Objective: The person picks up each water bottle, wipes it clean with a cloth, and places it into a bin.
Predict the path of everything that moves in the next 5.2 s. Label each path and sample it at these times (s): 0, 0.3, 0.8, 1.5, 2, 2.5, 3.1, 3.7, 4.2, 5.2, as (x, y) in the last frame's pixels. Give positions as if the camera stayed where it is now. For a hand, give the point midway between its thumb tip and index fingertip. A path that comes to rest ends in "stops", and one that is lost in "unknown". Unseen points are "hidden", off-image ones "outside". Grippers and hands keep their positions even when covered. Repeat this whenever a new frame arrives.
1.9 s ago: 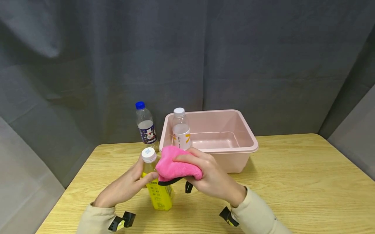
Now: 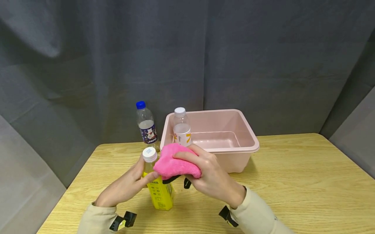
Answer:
pink cloth with black edge: (175, 163) (175, 166) (178, 197) (176, 178) (178, 171) (191, 159) (183, 156) (179, 167) (182, 194) (181, 166)
left hand: (163, 156) (163, 156) (163, 156) (164, 158) (167, 162) (169, 165) (163, 162) (167, 162) (167, 161) (169, 165)
right hand: (186, 163) (186, 168) (191, 195) (187, 175) (189, 169) (199, 160) (189, 160) (189, 172) (195, 193) (189, 166)

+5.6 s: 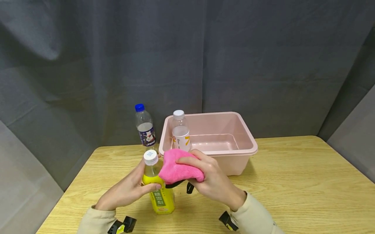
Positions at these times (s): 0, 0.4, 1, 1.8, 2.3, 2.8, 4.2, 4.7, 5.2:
pink cloth with black edge: (179, 167) (179, 175) (180, 193) (179, 165) (177, 168) (180, 192) (178, 169) (177, 186) (180, 200)
right hand: (188, 167) (188, 176) (193, 193) (187, 166) (187, 169) (192, 192) (185, 170) (187, 185) (191, 198)

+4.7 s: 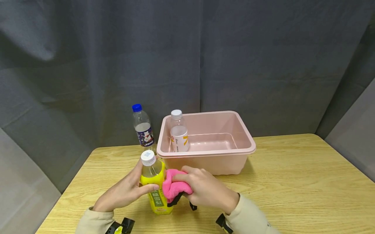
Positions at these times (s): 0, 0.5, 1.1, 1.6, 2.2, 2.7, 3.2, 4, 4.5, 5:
pink cloth with black edge: (175, 186) (178, 200) (177, 196) (176, 174) (175, 174) (178, 198) (176, 184) (181, 174) (187, 166) (189, 157)
right hand: (186, 185) (190, 198) (186, 192) (185, 172) (185, 173) (190, 195) (186, 182) (191, 173) (196, 165) (195, 159)

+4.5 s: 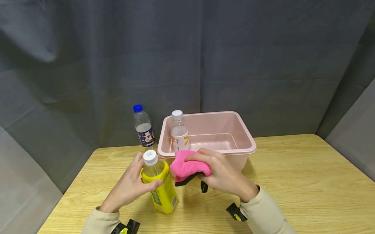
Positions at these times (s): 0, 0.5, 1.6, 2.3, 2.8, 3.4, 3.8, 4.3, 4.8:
pink cloth with black edge: (188, 166) (190, 158) (180, 174) (182, 198) (178, 180) (179, 166) (177, 170) (179, 192) (181, 198)
right hand: (197, 165) (196, 160) (191, 180) (195, 196) (188, 175) (188, 165) (187, 171) (192, 192) (192, 195)

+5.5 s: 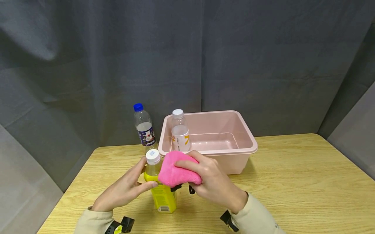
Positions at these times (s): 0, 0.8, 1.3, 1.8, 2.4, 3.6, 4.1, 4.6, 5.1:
pink cloth with black edge: (178, 169) (179, 196) (180, 199) (179, 177) (178, 174) (180, 197) (178, 174) (178, 173) (179, 194)
right hand: (189, 169) (190, 195) (190, 197) (189, 175) (189, 175) (190, 194) (188, 174) (189, 174) (191, 192)

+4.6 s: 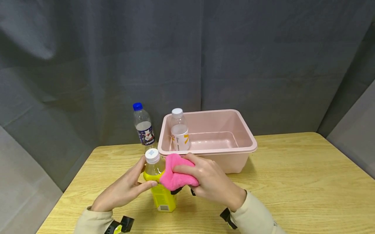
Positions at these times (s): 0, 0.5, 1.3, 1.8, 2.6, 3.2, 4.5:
yellow-labeled bottle with white cap: (160, 183) (160, 182) (160, 183) (160, 183) (160, 183) (160, 183) (150, 178)
pink cloth with black edge: (178, 172) (179, 193) (178, 185) (179, 172) (183, 184) (194, 191) (207, 189)
left hand: (163, 164) (162, 164) (163, 164) (162, 164) (163, 165) (165, 167) (133, 167)
right hand: (189, 173) (190, 191) (190, 183) (191, 172) (194, 179) (205, 186) (215, 184)

